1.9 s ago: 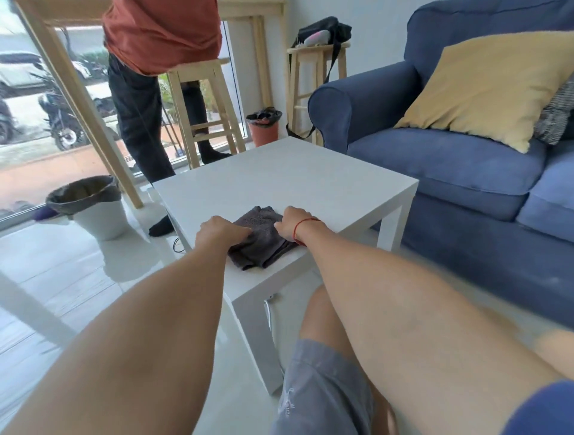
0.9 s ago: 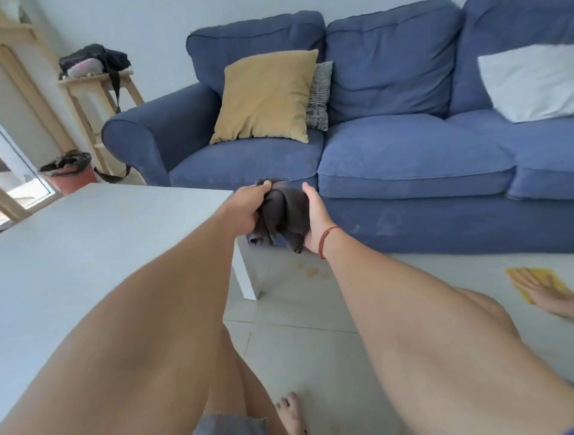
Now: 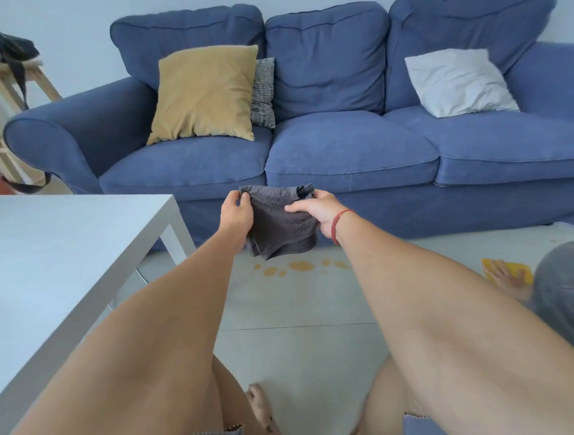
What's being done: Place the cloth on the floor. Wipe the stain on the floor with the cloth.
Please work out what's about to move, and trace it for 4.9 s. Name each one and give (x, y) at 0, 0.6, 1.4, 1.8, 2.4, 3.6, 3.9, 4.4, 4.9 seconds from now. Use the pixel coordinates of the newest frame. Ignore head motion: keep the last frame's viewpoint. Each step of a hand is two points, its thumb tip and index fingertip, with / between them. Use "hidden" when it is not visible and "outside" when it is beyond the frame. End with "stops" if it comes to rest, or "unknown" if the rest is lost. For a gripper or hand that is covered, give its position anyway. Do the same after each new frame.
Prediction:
dark gray cloth: (280, 221) (277, 205) (289, 297) (290, 303) (282, 280) (291, 286) (266, 272) (282, 291) (280, 282)
left hand: (243, 194)/(249, 200) (242, 173)/(249, 181) (269, 282)/(269, 288) (253, 284)/(238, 278) (250, 286)/(238, 276) (240, 288)/(232, 278) stops
right hand: (281, 210)/(287, 199) (288, 182)/(295, 183) (297, 277)/(308, 276) (274, 300)/(278, 289) (263, 278)/(269, 268) (276, 283)/(275, 276) (249, 273)/(247, 266) (267, 290)/(267, 282) (269, 284)/(267, 276)

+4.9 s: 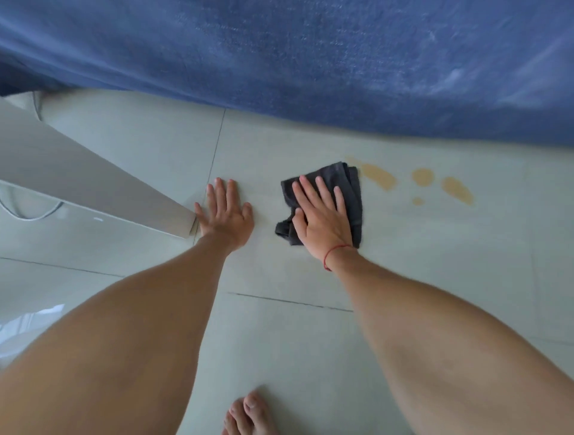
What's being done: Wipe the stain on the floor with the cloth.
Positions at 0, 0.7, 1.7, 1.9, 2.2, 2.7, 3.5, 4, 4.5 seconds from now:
dark gray cloth: (321, 204) (398, 194) (367, 195) (370, 224) (411, 216) (347, 215) (357, 208) (468, 251) (410, 230)
left hand: (245, 202)/(230, 179) (312, 202)/(303, 175) (312, 201)/(306, 174) (297, 195)/(286, 168) (282, 195)/(271, 170) (276, 195)/(271, 170) (281, 190)/(274, 164) (358, 203)/(348, 174) (359, 203)/(350, 175)
right hand: (301, 210)/(297, 186) (367, 181)/(375, 161) (338, 190)/(340, 167) (346, 232)/(339, 212) (385, 200)/(389, 180) (320, 225)/(312, 205) (335, 211)/(331, 194) (444, 226)/(454, 208) (384, 231)/(380, 211)

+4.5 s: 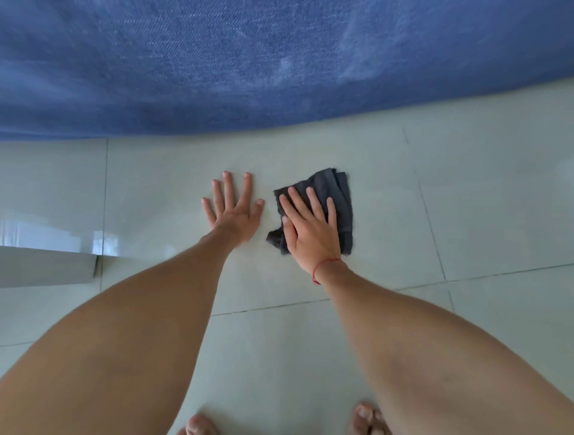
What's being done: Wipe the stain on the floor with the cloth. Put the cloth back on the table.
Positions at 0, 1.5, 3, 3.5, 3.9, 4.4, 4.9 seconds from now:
dark gray cloth: (313, 213) (314, 220) (245, 211) (361, 252) (233, 268) (237, 267) (246, 310)
left hand: (260, 199)/(247, 174) (186, 242)/(167, 219) (139, 256)/(120, 234) (174, 284)/(132, 270) (168, 283)/(135, 267) (220, 262)/(197, 257) (229, 302)/(207, 297)
right hand: (288, 220)/(283, 201) (281, 211)/(288, 188) (220, 218)/(218, 197) (326, 242)/(335, 219) (196, 275)/(195, 247) (239, 254)/(269, 251) (248, 298)/(270, 299)

